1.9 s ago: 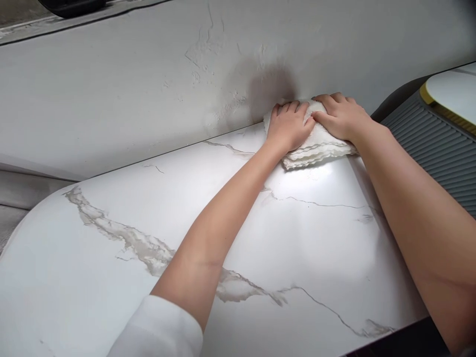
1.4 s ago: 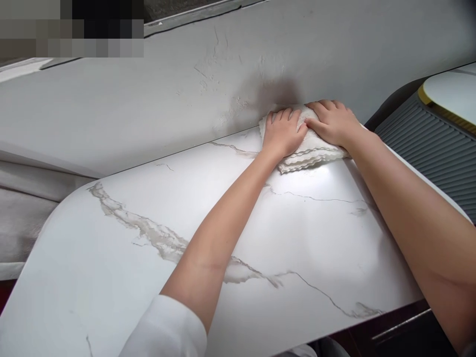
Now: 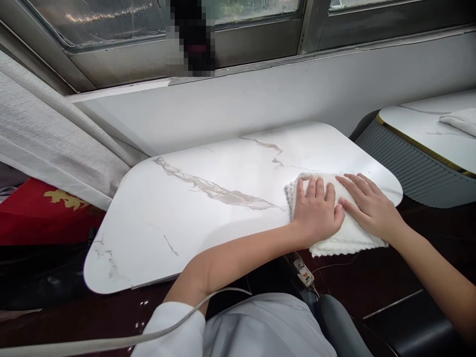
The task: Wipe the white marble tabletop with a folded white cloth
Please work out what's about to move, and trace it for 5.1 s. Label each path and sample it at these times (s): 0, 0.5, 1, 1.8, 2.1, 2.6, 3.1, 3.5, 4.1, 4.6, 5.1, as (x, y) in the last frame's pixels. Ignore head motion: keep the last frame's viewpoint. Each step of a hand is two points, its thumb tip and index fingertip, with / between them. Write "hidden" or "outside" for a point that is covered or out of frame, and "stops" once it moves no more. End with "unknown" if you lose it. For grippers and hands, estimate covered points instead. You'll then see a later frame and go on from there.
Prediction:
folded white cloth: (338, 216) (323, 211) (293, 178) (273, 146) (269, 146) (261, 151) (266, 181) (272, 216) (253, 224) (239, 184) (231, 160)
left hand: (340, 204)/(330, 183) (322, 202)/(317, 183) (293, 164)/(290, 153) (271, 134)/(272, 129) (267, 132)/(269, 128) (258, 140)/(259, 133) (264, 168)/(263, 156) (271, 204)/(271, 186) (248, 208)/(251, 192) (236, 168)/(240, 160) (226, 147)/(231, 142)
right hand: (340, 200)/(333, 178) (324, 195)/(321, 176) (294, 159)/(291, 148) (274, 132)/(275, 126) (271, 130)/(270, 126) (263, 137)/(262, 130) (268, 165)/(267, 153) (274, 199)/(272, 180) (253, 204)/(254, 186) (241, 167)/(242, 157) (231, 147)/(231, 140)

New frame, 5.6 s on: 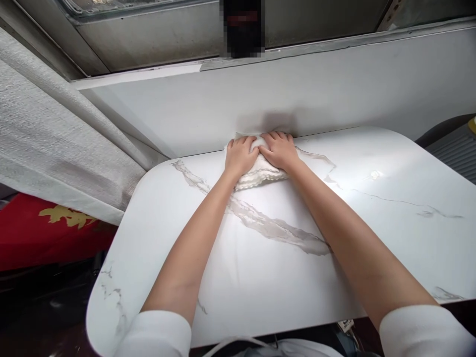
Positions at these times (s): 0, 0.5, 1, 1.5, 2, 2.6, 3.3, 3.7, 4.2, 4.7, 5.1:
folded white cloth: (257, 162) (247, 166) (252, 198) (269, 280) (243, 301) (225, 210) (216, 175) (211, 170) (203, 171) (200, 190) (194, 231)
left hand: (255, 146)/(257, 141) (245, 151)/(249, 144) (249, 182)/(252, 169) (267, 261)/(266, 232) (237, 280)/(243, 247) (221, 196)/(228, 182) (212, 162)/(217, 154) (206, 156)/(213, 149) (196, 157)/(201, 150) (194, 178)/(202, 168) (189, 217)/(198, 201)
right hand: (260, 146)/(259, 139) (252, 151)/(251, 142) (257, 182)/(257, 165) (274, 262)/(272, 225) (245, 282)/(242, 242) (226, 197)/(227, 182) (216, 162)/(218, 152) (212, 155)/(214, 147) (203, 157)/(205, 149) (201, 179)/(205, 164) (196, 220)/(202, 196)

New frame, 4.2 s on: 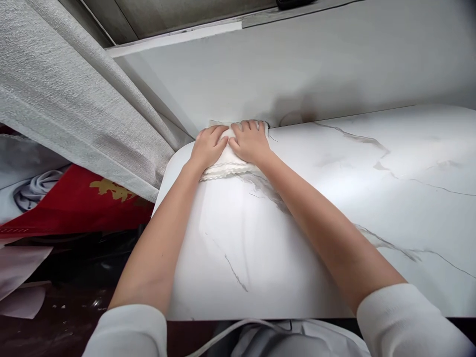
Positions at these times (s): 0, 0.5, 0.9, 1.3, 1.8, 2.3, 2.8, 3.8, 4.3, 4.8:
folded white cloth: (231, 152) (229, 172) (227, 212) (215, 272) (202, 274) (201, 207) (207, 173) (207, 157) (199, 175) (193, 214)
left hand: (225, 137)/(229, 129) (225, 158)/(232, 148) (224, 198)/(230, 182) (209, 257)/(217, 228) (195, 256)/(205, 230) (196, 193)/(202, 178) (203, 158)/(210, 148) (200, 141)/(203, 133) (193, 160)/(198, 149) (186, 198)/(189, 181)
right hand: (233, 137)/(233, 129) (233, 160)/(236, 144) (231, 201)/(235, 178) (214, 265)/(219, 227) (195, 268)/(202, 228) (200, 198)/(203, 179) (207, 161)/(209, 150) (206, 143)/(209, 134) (199, 167)/(203, 150) (190, 206)/(196, 182)

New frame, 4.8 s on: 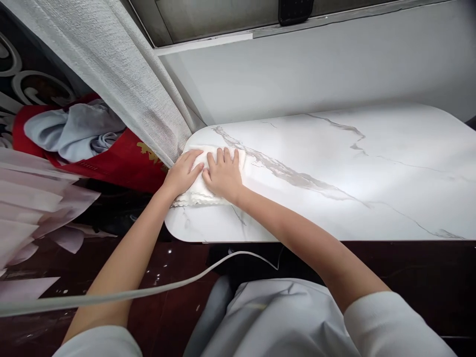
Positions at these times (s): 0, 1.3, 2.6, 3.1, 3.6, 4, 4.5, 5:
folded white cloth: (206, 178) (206, 196) (229, 138) (236, 142) (239, 178) (246, 217) (263, 215) (256, 160)
left hand: (202, 164)/(204, 153) (200, 180)/(199, 168) (227, 122)/(226, 117) (233, 129)/(232, 122) (235, 162)/(236, 151) (239, 200)/(237, 181) (255, 196)/(251, 178) (254, 144)/(254, 135)
right hand: (205, 169)/(210, 153) (203, 187)/(202, 171) (233, 124)/(229, 118) (240, 132)/(238, 124) (243, 169)/(243, 153) (248, 208)/(246, 184) (264, 204)/(257, 183) (259, 149)/(255, 137)

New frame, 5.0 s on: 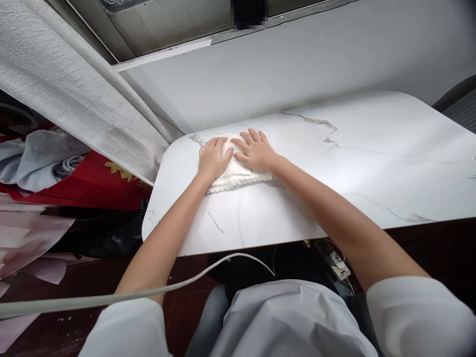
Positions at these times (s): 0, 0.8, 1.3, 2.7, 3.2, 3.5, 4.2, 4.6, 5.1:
folded white cloth: (234, 165) (245, 138) (250, 135) (301, 215) (297, 193) (292, 168) (289, 132) (294, 129) (302, 131)
left hand: (229, 149)/(229, 140) (238, 123)/(238, 117) (246, 120)/(245, 115) (296, 199)/(289, 178) (293, 171)/(290, 158) (285, 144)/(286, 137) (283, 114)/(284, 109) (290, 109)/(290, 106) (297, 113)/(297, 108)
right hand: (235, 154)/(231, 141) (245, 122)/(241, 117) (251, 120)/(249, 114) (301, 203)/(291, 179) (299, 175)/(290, 159) (291, 142)/(288, 137) (288, 112)/(289, 109) (294, 107)/(294, 105) (304, 111)/(302, 108)

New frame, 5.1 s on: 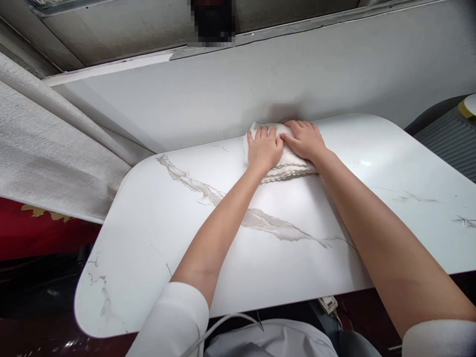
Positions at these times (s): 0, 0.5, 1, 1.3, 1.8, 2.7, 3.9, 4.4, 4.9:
folded white cloth: (283, 154) (292, 183) (309, 249) (328, 265) (336, 239) (297, 163) (304, 146) (318, 158) (347, 205)
left hand: (276, 137)/(276, 129) (288, 164)/(284, 151) (308, 231)/(300, 204) (327, 248)/(312, 214) (335, 220)/(323, 193) (293, 146)/(292, 138) (300, 128)/(299, 123) (318, 143)/(312, 132) (349, 187)/(337, 168)
right hand: (283, 134)/(282, 129) (293, 161)/(291, 149) (311, 223)/(309, 196) (328, 239)/(321, 209) (334, 210)/(327, 190) (297, 141)/(294, 134) (303, 123)/(300, 119) (321, 138)/(316, 129) (352, 181)/(343, 164)

